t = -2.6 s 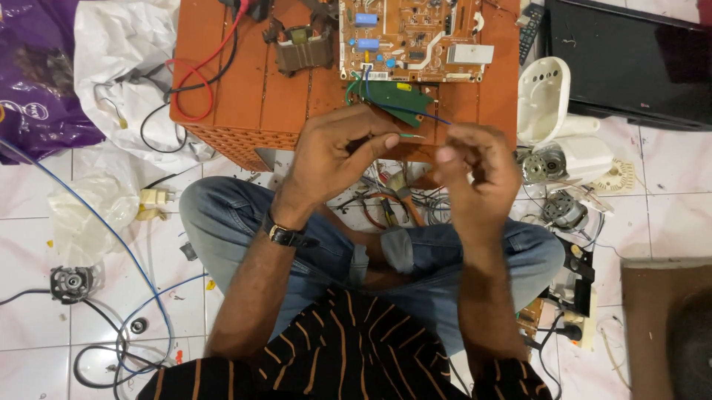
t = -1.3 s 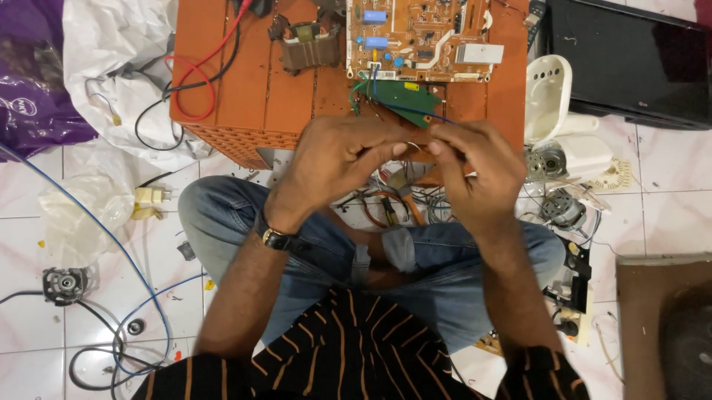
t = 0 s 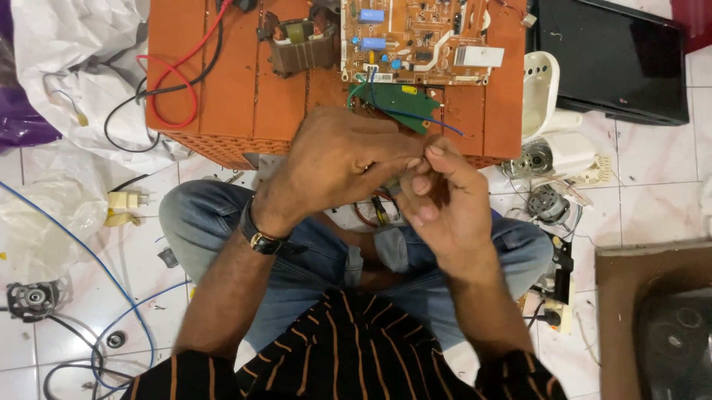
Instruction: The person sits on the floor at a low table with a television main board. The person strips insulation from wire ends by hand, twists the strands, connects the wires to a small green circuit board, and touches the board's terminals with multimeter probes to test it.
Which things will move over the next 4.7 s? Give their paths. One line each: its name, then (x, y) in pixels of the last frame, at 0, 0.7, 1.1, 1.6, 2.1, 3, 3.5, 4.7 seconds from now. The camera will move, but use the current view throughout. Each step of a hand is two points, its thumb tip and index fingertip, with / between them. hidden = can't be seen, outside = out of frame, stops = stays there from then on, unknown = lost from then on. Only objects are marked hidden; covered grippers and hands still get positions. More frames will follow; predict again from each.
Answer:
green wire: (352, 100) (351, 95) (356, 118) (374, 167) (383, 30) outside outside (359, 9)
left hand: (411, 154)/(414, 166) (396, 147)/(404, 156) (390, 178)/(398, 151) (377, 168)/(379, 141) (387, 79)/(389, 61) outside outside (352, 11)/outside
right hand: (437, 150)/(432, 172) (412, 147)/(412, 143) (417, 207)/(392, 216) (420, 205)/(412, 207) (408, 213)/(406, 212) (397, 218)/(400, 216) (370, 244)/(369, 246) (366, 248)/(365, 239)

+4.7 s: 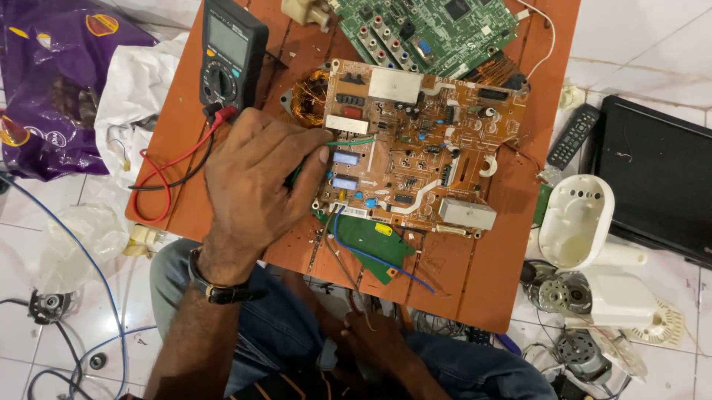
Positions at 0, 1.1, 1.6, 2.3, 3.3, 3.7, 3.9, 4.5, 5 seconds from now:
green wire: (332, 143) (327, 154) (325, 204) (323, 270) stops
red multimeter lead: (149, 218) (149, 218) (149, 218) (149, 218) (149, 218) (145, 169) (21, 208) outside outside
gray multimeter probe with black lead: hidden hidden hidden hidden (206, 154) (206, 154) (206, 154) (220, 239) (277, 236)
left hand: (323, 146)/(327, 137) (307, 163)/(309, 154) (290, 197)/(286, 190) (56, 227)/(32, 207) (198, 164)/(172, 136) (174, 136)/(179, 136) (110, 145)/(127, 136) (63, 329)/(90, 316) outside
right hand: (348, 334)/(351, 323) (346, 318)/(353, 315) (343, 309)/(349, 301) (351, 312)/(358, 318) (366, 305)/(374, 298) (368, 308)/(375, 300) (365, 309)/(370, 305) (176, 271)/(168, 285) (269, 261)/(258, 248)

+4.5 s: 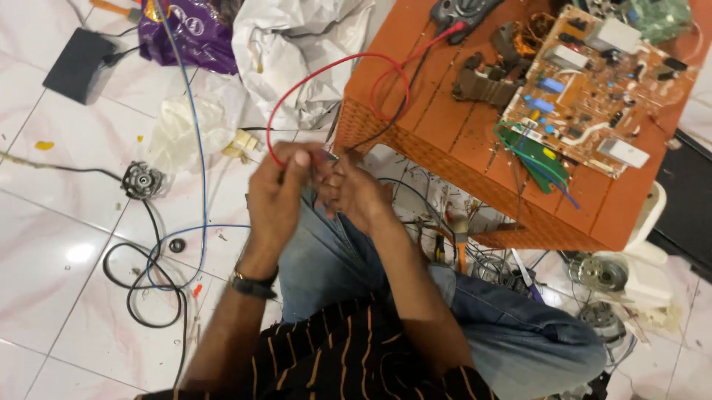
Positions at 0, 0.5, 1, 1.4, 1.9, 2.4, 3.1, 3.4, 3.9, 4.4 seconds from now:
red multimeter lead: (334, 63) (447, 103) (507, 118) (607, 139) (630, 178) (520, 159) (512, 162) (577, 158) (599, 152) (614, 161)
gray multimeter probe with black lead: (330, 157) (376, 169) (442, 217) (489, 242) (551, 333) (502, 292) (490, 278) (510, 279) (491, 279) (484, 278)
short blue wire: (538, 168) (538, 168) (538, 168) (538, 168) (538, 168) (538, 168) (538, 168) (538, 168) (538, 168) (543, 152)
left hand: (305, 152)/(319, 152) (351, 210)/(376, 210) (398, 246)/(411, 260) (423, 230)/(430, 186) (463, 221)/(472, 219) (499, 255)/(500, 255) (542, 263)/(549, 259) (550, 226)/(557, 216) (620, 213)/(629, 209) (614, 208)/(617, 211)
right hand: (343, 153)/(322, 167) (410, 170)/(407, 155) (490, 222)/(482, 212) (510, 260)/(497, 250) (527, 328)/(536, 326) (521, 265)/(515, 258) (516, 265)/(500, 272) (524, 268)/(510, 262) (509, 282)/(509, 277) (503, 282)/(500, 277)

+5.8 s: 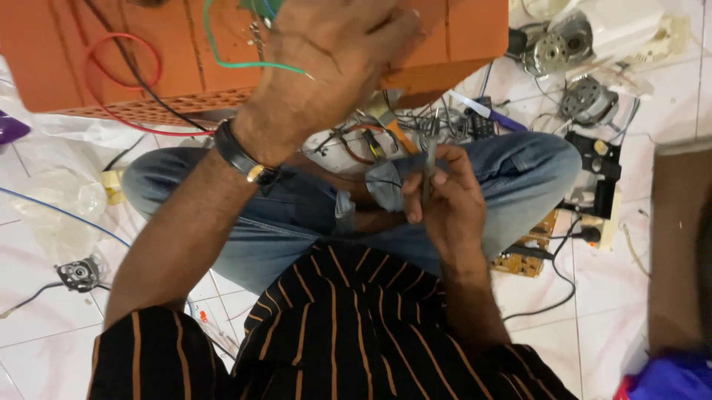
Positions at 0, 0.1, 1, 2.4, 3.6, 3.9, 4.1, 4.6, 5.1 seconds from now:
red multimeter lead: (111, 116) (109, 113) (100, 118) (101, 121) (121, 122) (118, 126) (107, 126) (92, 124) (81, 134)
gray multimeter probe with black lead: (429, 167) (437, 157) (431, 172) (420, 195) (401, 208) (387, 218) (394, 205) (456, 102) (451, 100)
left hand: (408, 33)/(403, 35) (408, 29)/(400, 31) (400, 28)/(397, 25) (397, 43)/(399, 31) (386, 57)/(389, 33) (381, 41)/(378, 39) (385, 41)/(381, 29) (392, 31)/(382, 21) (369, 55)/(374, 50)
right hand: (439, 176)/(437, 152) (444, 175)/(452, 153) (445, 198)/(435, 172) (408, 217)/(407, 174) (390, 220)/(388, 185) (378, 232)/(373, 202) (383, 233)/(393, 197) (460, 135)/(461, 89) (459, 129)/(455, 80)

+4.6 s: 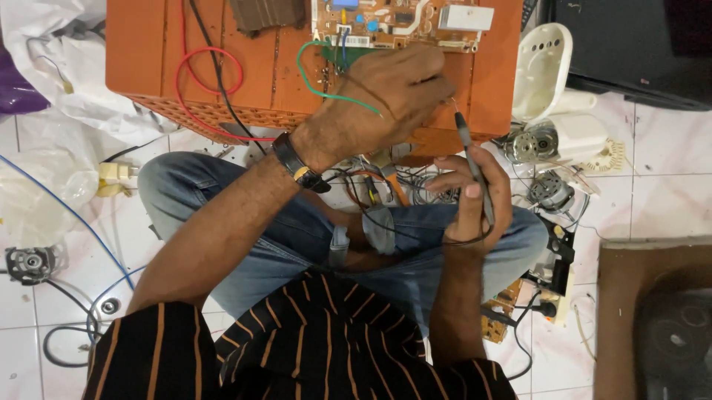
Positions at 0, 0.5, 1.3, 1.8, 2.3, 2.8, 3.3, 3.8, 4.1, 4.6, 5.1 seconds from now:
red multimeter lead: (195, 117) (191, 122) (205, 131) (223, 126) (222, 126) (227, 126) (218, 124) (216, 128) (204, 128) stops
gray multimeter probe with black lead: (472, 159) (469, 157) (472, 153) (470, 152) (469, 151) (471, 150) (476, 177) (463, 185) (438, 201) (442, 219) hidden
short blue wire: (343, 61) (356, 67) (377, 77) (377, 77) (377, 77) (377, 77) (377, 77) (377, 77) (377, 77) (372, 76) (369, 75)
left hand: (441, 100)/(440, 92) (439, 111)/(436, 109) (379, 166)/(387, 157) (384, 161)/(385, 147) (384, 156)/(384, 143) (376, 154)/(377, 142) (384, 159)/(385, 143) (368, 159)/(377, 141) (358, 162)/(362, 155) (435, 108)/(447, 97) (442, 102)/(449, 94)
right hand: (474, 183)/(475, 151) (475, 178)/(471, 144) (478, 170)/(473, 135) (477, 168)/(470, 134) (474, 170)/(471, 137) (477, 171)/(475, 134) (485, 201)/(482, 163) (474, 209)/(472, 174) (426, 230)/(435, 193) (439, 217)/(440, 206) (436, 219)/(435, 210)

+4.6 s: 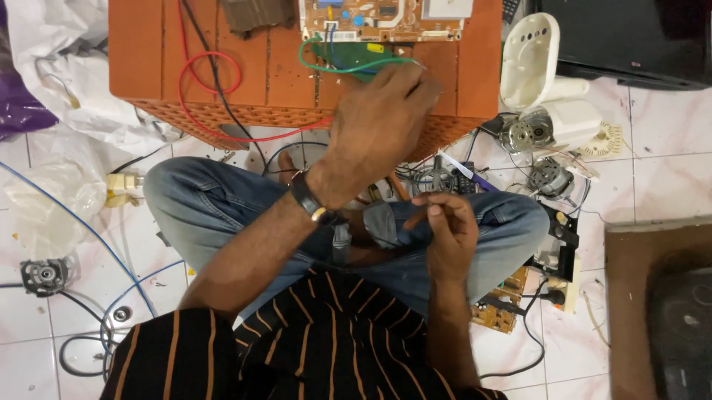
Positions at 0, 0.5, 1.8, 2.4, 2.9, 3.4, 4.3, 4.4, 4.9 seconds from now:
red multimeter lead: (200, 123) (202, 126) (207, 124) (204, 131) (204, 130) (202, 138) (200, 130) (200, 130) (206, 134)
gray multimeter probe with black lead: (436, 211) hidden (425, 185) (409, 185) (404, 187) (400, 189) (470, 116) (469, 117) (463, 109)
short blue wire: (358, 73) (356, 74) (338, 67) (337, 72) (338, 71) (333, 72) (335, 73) (336, 74) hidden
left hand: (420, 101)/(431, 89) (427, 95)/(433, 87) (430, 103)/(423, 100) (431, 103)/(420, 101) (432, 99)/(423, 97) (426, 110)/(426, 92) (425, 116)/(428, 97) (425, 117)/(436, 77) (427, 126)/(435, 70)
right hand: (433, 209)/(434, 199) (431, 211)/(429, 203) (422, 209)/(431, 190) (409, 204)/(412, 178) (406, 205)/(406, 180) (405, 199)/(407, 175) (438, 114)/(443, 104) (436, 113)/(442, 101) (432, 101)/(436, 104)

